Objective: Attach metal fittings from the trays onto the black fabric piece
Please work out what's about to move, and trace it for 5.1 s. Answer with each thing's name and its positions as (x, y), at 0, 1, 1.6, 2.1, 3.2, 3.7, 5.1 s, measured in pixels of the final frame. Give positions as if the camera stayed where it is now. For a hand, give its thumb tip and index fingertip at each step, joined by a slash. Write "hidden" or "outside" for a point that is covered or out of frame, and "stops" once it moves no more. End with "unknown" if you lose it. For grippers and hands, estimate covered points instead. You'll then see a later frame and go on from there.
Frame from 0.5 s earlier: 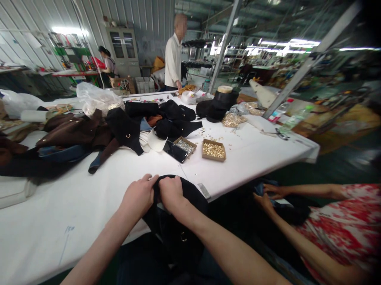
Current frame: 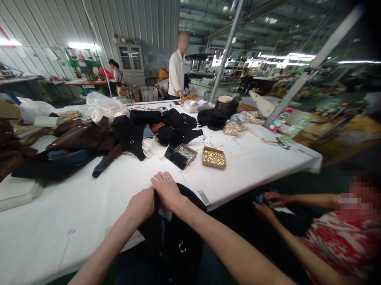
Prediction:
black fabric piece with gold ring: (174, 231) (170, 236) (182, 240) (205, 231) (204, 233) (204, 239) (235, 204)
left hand: (152, 196)/(154, 196) (153, 192)/(157, 207) (173, 219)/(180, 200) (204, 246)/(200, 210) (210, 272)/(205, 229) (202, 262)/(206, 233) (229, 162)/(223, 175)
right hand: (156, 187)/(151, 181) (162, 201)/(157, 201) (195, 203)/(187, 200) (215, 216)/(209, 213) (227, 244)/(221, 249) (223, 244)/(211, 239) (247, 193)/(238, 193)

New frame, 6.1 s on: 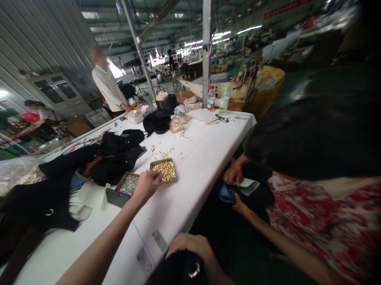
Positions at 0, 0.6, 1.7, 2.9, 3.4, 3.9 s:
black fabric piece with gold ring: (182, 270) outside hidden outside outside outside
small gold metal stud: (161, 175) outside outside hidden hidden hidden
left hand: (163, 176)/(162, 184) outside unknown
right hand: (180, 257)/(171, 259) outside outside outside (123, 261)/(118, 248) (124, 260)/(126, 238)

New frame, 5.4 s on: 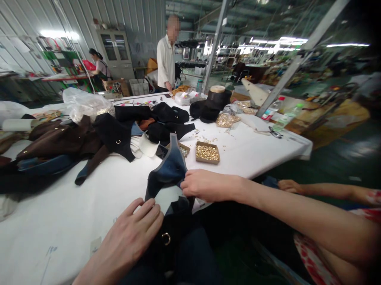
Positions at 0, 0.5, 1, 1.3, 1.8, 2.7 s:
black fabric piece with gold ring: (170, 206) (181, 208) (179, 205) stops
left hand: (158, 226)/(166, 216) (161, 233)/(172, 217) (162, 235)/(172, 220) (166, 228)/(175, 215) (166, 228)/(175, 216) (132, 217)/(150, 216)
right hand: (191, 194)/(192, 200) (197, 196)/(189, 201) (180, 184)/(180, 188) (180, 187)/(179, 185) (180, 187)/(180, 186) (161, 199)/(163, 199)

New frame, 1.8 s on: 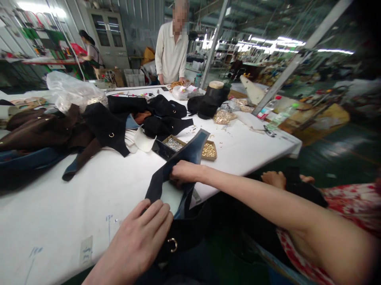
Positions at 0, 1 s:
left hand: (167, 229)/(176, 216) (129, 218)/(150, 217)
right hand: (177, 184)/(178, 182) (158, 196)/(160, 196)

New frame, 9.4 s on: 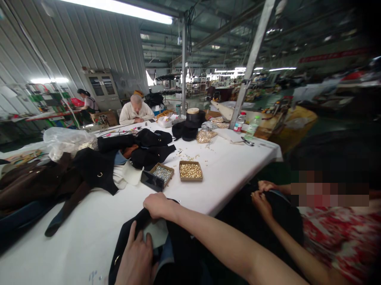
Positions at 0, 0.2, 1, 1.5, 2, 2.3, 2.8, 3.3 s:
black fabric piece with gold ring: (167, 245) (161, 247) (159, 229) (159, 232) (158, 231) (158, 229) (158, 232) (159, 265)
left hand: (155, 263)/(150, 237) (156, 263)/(149, 238) (143, 247)/(146, 250) (151, 259)/(145, 248) (145, 251)/(145, 247) (141, 244)/(145, 247) (144, 252)/(146, 249) (147, 263)/(147, 253)
right hand: (154, 224)/(150, 211) (152, 227)/(148, 212) (166, 177)/(162, 175) (160, 170)/(159, 170) (164, 162)/(161, 163) (166, 162)/(163, 163) (166, 162)/(167, 162) (139, 233)/(144, 241)

